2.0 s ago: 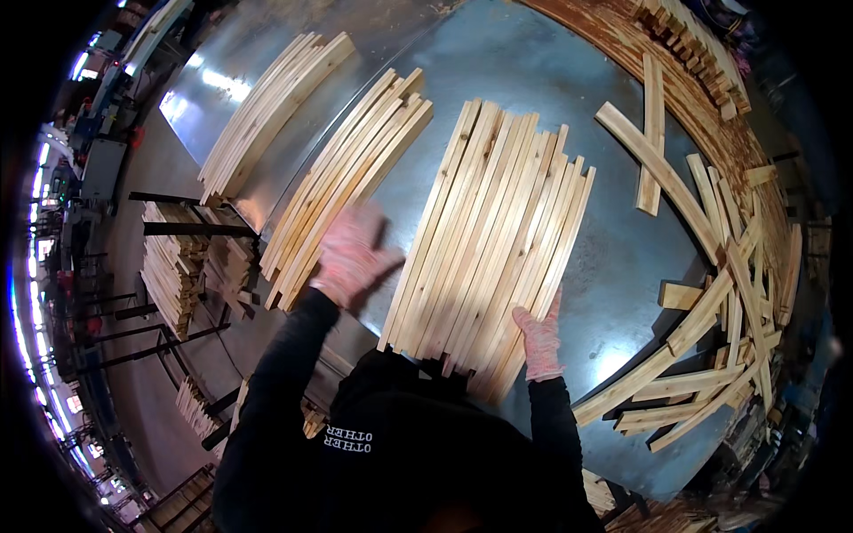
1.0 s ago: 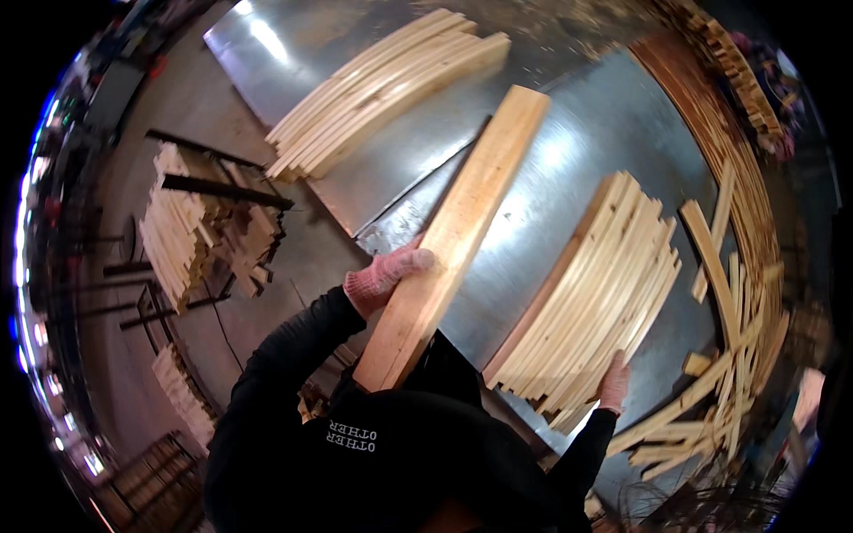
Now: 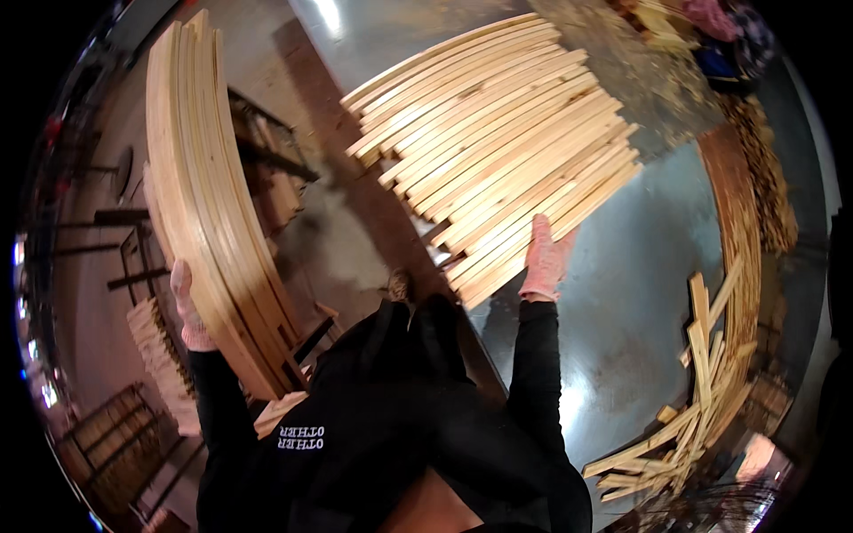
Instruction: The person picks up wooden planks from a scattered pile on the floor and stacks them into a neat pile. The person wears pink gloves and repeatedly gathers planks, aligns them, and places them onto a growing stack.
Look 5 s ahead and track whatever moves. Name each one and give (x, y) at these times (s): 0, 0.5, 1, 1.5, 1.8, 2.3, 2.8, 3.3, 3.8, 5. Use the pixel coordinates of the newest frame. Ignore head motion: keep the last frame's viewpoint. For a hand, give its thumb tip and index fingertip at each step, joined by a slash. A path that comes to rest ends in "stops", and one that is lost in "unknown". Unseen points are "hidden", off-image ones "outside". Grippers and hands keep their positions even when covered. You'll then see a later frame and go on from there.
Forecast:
narrow bundle of wooden planks: (207, 213) (190, 259) (153, 211) (190, 183) (180, 162) hidden hidden hidden hidden hidden
wide bundle of wooden planks: (520, 180) (488, 90) (486, 76) (484, 76) (475, 82) (477, 64) stops
pale wooden plank: hidden hidden hidden hidden hidden (695, 324) (695, 324) (679, 360) (656, 369) (654, 327)
yellowish wooden plank: hidden hidden hidden hidden hidden (684, 347) (676, 349) (667, 414) (663, 361) (665, 323)
left hand: (176, 269)/(198, 244) (163, 279)/(182, 259) (143, 217)/(146, 219) (199, 184)/(190, 196) (168, 172)/(165, 177) (456, 259)/(475, 232) (587, 322)/(586, 293) (624, 337)/(621, 328) (587, 407)/(584, 398) (612, 375)/(605, 365)
right hand: (537, 218)/(576, 218) (504, 133)/(521, 127) (546, 145)/(545, 150) (526, 187)/(540, 187) (507, 190)/(521, 190) (605, 323)/(621, 338) (627, 326)/(643, 338) (627, 424)/(620, 403) (669, 366)/(693, 354) (655, 376)/(667, 368)

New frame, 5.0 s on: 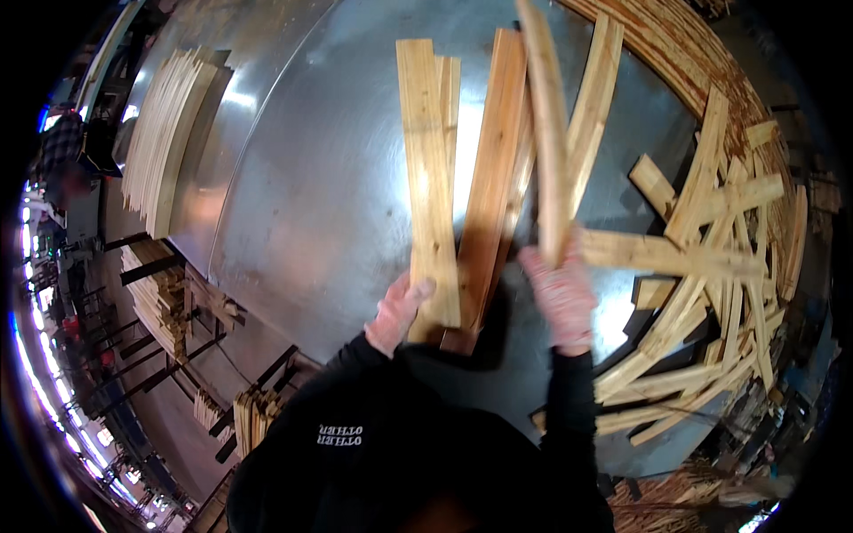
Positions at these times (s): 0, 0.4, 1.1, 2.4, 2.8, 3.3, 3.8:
pale wooden plank: (426, 180) (389, 212) (360, 203) (321, 202) stops
yellowish wooden plank: (449, 160) (423, 205) (372, 209) (334, 205) stops
reddish wooden plank: (489, 187) (501, 196) (392, 209) (350, 210) stops
knotty wooden plank: (520, 173) (520, 173) (491, 194) (378, 224) stops
pale wooden plank: (589, 113) (589, 113) (589, 113) (499, 201) (493, 180) (481, 173) (424, 215)
tan wooden plank: (666, 256) (666, 256) (666, 256) (564, 216) (517, 185) (502, 171) (437, 229)
knotty yellow wooden plank: hidden hidden hidden (633, 87) (633, 87) (633, 87) (552, 228)
wooden plank with dark end: hidden hidden hidden (700, 150) (680, 101) (590, 100) (637, 150)
left hand: (432, 282)/(435, 271) (410, 284)/(414, 270) (371, 292)/(337, 251) (477, 266)/(480, 264) (485, 284)/(480, 266) (475, 294)/(452, 277) (425, 317)/(406, 297)
right hand: (525, 248)/(573, 220) (465, 273)/(512, 248) (422, 270)/(464, 239) (536, 286)/(544, 281) (660, 84)/(682, 52) (628, 96)/(632, 85) (525, 304)/(574, 259)

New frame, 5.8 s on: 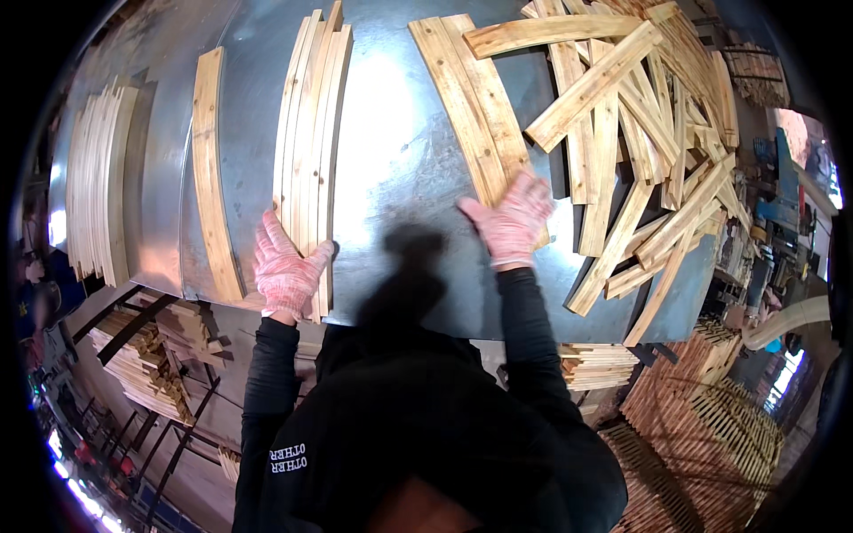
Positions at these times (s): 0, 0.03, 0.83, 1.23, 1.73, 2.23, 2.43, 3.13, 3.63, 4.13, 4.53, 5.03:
pale wooden plank: (287, 160) (287, 158) (286, 154) (288, 144) (279, 142) (279, 142) (279, 142) (291, 133) (290, 120) (295, 131) (274, 146) (297, 145)
yellowish wooden plank: (296, 160) (297, 158) (297, 155) (301, 144) (290, 140) (290, 140) (290, 140) (301, 134) (301, 119) (306, 128) (285, 140) (308, 143)
reddish wooden plank: (307, 160) (307, 158) (310, 155) (314, 147) (305, 140) (305, 140) (305, 140) (311, 136) (300, 110) (379, 60) hidden (203, 163)
knotty wooden plank: (209, 173) (209, 173) (209, 173) (209, 173) (209, 152) (218, 152) (216, 164) (203, 180) (203, 180) (203, 180) (203, 180) (212, 162)
grainy wooden plank: (456, 117) (458, 117) (381, 151) (335, 156) hidden hidden hidden hidden hidden hidden hidden hidden
knotty yellow wooden plank: (494, 117) (499, 118) (434, 160) (359, 158) (383, 151) (361, 162) (361, 162) (356, 158) (346, 136) hidden hidden hidden
light wooden plank: hidden hidden hidden hidden (354, 157) (248, 134) (232, 164) (214, 180) (214, 180) (214, 180) (214, 180) (220, 159)
left hand: (330, 242)/(267, 214) (329, 241)/(267, 210) (412, 232)/(401, 228) (321, 247)/(267, 242) (252, 235)/(225, 239) (225, 244)/(209, 242) (226, 244)/(220, 235) (310, 247)/(272, 216) (353, 252)/(293, 205) (353, 239)/(282, 202) (296, 235)/(242, 215) (224, 242)/(221, 231)
right hand: (446, 207)/(491, 169) (467, 213)/(516, 171) (434, 255)/(430, 227) (359, 248)/(366, 216) (400, 149)/(406, 143) (232, 112)/(236, 115) (209, 175)/(202, 166) (347, 178)/(379, 155) (341, 60)/(381, 39) outside unknown

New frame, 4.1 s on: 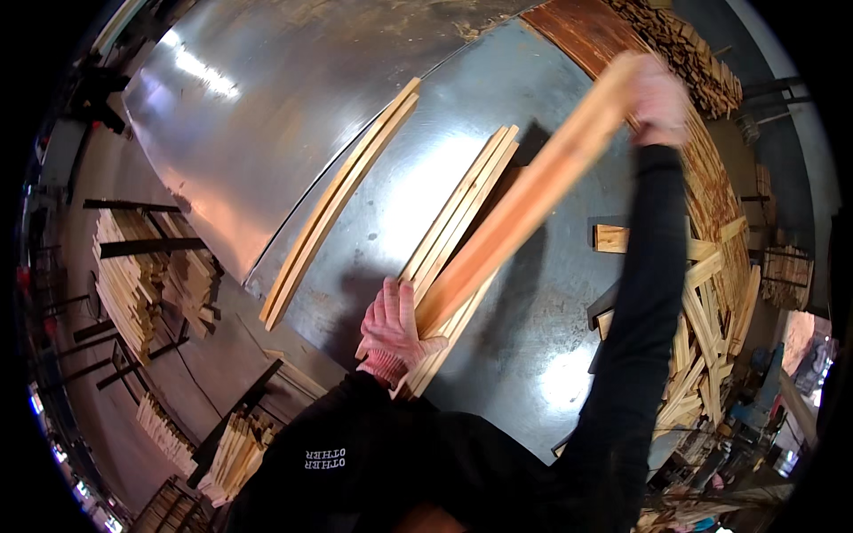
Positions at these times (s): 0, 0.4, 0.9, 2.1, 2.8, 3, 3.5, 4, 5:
pale wooden plank: (440, 224) (418, 227) (434, 236) hidden hidden hidden hidden hidden hidden
yellowish wooden plank: (450, 228) (430, 229) (443, 240) hidden hidden hidden hidden hidden hidden
reddish wooden plank: (526, 200) (768, 57) (358, 199) (282, 162) stops
knotty wooden plank: (331, 197) (331, 197) (345, 190) (267, 153) stops
light wooden plank: (340, 205) (340, 205) (354, 194) (274, 157) stops
brown knotty wooden plank: hidden hidden hidden (698, 242) (644, 186) (611, 233) (450, 271) stops
pinkish wooden plank: hidden hidden hidden (636, 271) (636, 271) (636, 271) (574, 277) (547, 272) (511, 269)
yellowish wooden plank: hidden hidden hidden (673, 285) (673, 285) (673, 285) (651, 273) (569, 306) (527, 304)
tan wooden plank: hidden hidden hidden hidden (704, 341) (704, 341) (704, 341) (660, 296) (573, 339)
brownish wooden plank: hidden hidden hidden hidden (615, 366) (615, 366) (615, 366) (615, 366) (596, 369)
left hand: (437, 340)/(403, 282) (404, 319)/(362, 271) (318, 273)/(315, 257) (414, 318)/(382, 261) (405, 304)/(402, 252) (557, 327)/(544, 282) (557, 322)/(550, 310) (536, 331)/(525, 316) (508, 344)/(491, 321)
right hand: (612, 86)/(613, 100) (703, 55)/(674, 62) (294, 348)/(306, 344) (413, 282)/(436, 269) (652, 251)/(664, 236) (629, 317)/(613, 316) (596, 299)/(623, 294) (573, 315)/(606, 308) (578, 377)/(608, 383)

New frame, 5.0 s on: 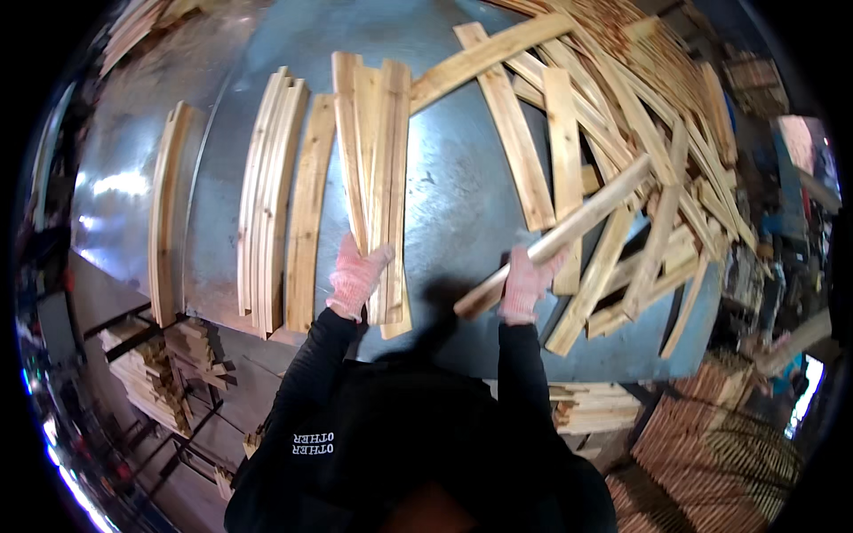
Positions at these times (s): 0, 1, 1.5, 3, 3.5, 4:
reddish wooden plank: (168, 211) (168, 211) (168, 211) (168, 193) (171, 187) hidden
knotty wooden plank: (157, 211) (157, 211) (157, 211) (155, 193) (161, 187) hidden
light wooden plank: (163, 211) (163, 211) (163, 211) (162, 193) (166, 187) hidden
wooden plank with dark end: (482, 56) (482, 56) (482, 56) (494, 55) (416, 149) (424, 177)
brown knotty wooden plank: (307, 211) (308, 191) (302, 209) (297, 196) hidden hidden
pinkish wooden plank: (350, 173) (353, 194) (338, 207) (305, 197) hidden hidden
yellowish wooden plank: (371, 193) (362, 196) (343, 207) (314, 198) hidden hidden
tan wooden plank: (393, 193) (363, 196) (345, 204) (326, 201) hidden hidden
brownish wooden plank: (560, 236) (376, 200) hidden hidden hidden hidden
pale wooden plank: (510, 127) (510, 127) (510, 127) (510, 127) (496, 107) (428, 181)
left hand: (390, 245)/(371, 232) (309, 261)/(284, 236) (268, 243)/(246, 219) (180, 228)/(144, 216) (408, 207)/(402, 208) (432, 228)/(427, 225)
right hand: (511, 247)/(561, 240) (345, 256)/(391, 205) (330, 249)/(355, 225) (427, 85)/(486, 77) (496, 179)/(531, 155) (542, 194)/(579, 175)

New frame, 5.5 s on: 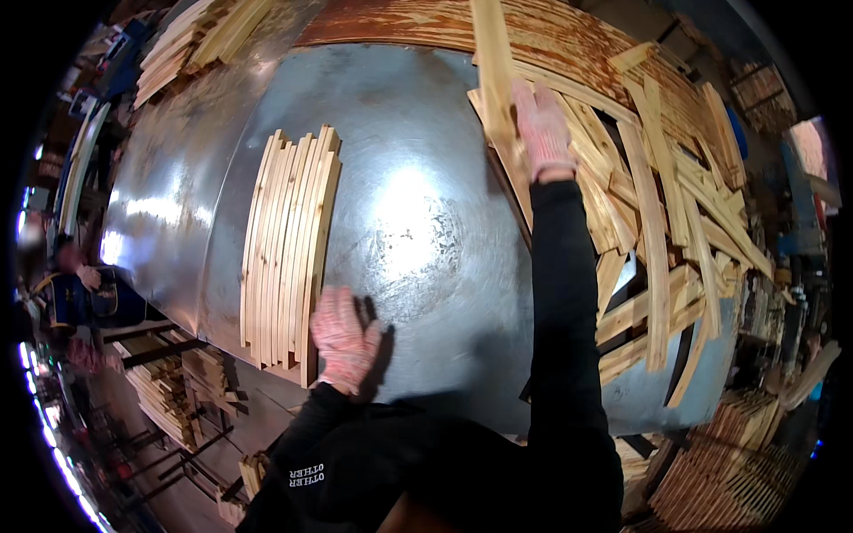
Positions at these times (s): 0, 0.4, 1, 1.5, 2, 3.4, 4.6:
slim wooden plank: (493, 67) (465, 30) (465, 30) (465, 30) hidden hidden hidden
yellowish wooden plank: hidden (476, 226) (464, 238) (463, 235) (467, 209) (447, 249) (287, 234)
pinkish brown wooden plank: hidden hidden (450, 274) (440, 278) (456, 283) (438, 264) (277, 237)
long pale wooden plank: hidden hidden (611, 109) (539, 103) (456, 14) hidden hidden
golden wooden plank: hidden hidden hidden (455, 234) (442, 235) (469, 249) (298, 239)
light tan wooden plank: hidden hidden hidden hidden (637, 193) (489, 141) (455, 197)
left hand: (377, 325)/(344, 289) (436, 269)/(445, 271) (448, 278)/(453, 280) (454, 284)/(451, 283) (461, 273)/(461, 271) (456, 282)/(450, 272) (298, 320)/(255, 292)
right hand: (514, 88)/(531, 92) (459, 256)/(476, 239) (469, 282)/(489, 246) (563, 163)/(562, 153) (613, 179)/(655, 177) (554, 196)/(542, 151) (434, 242)/(473, 211)

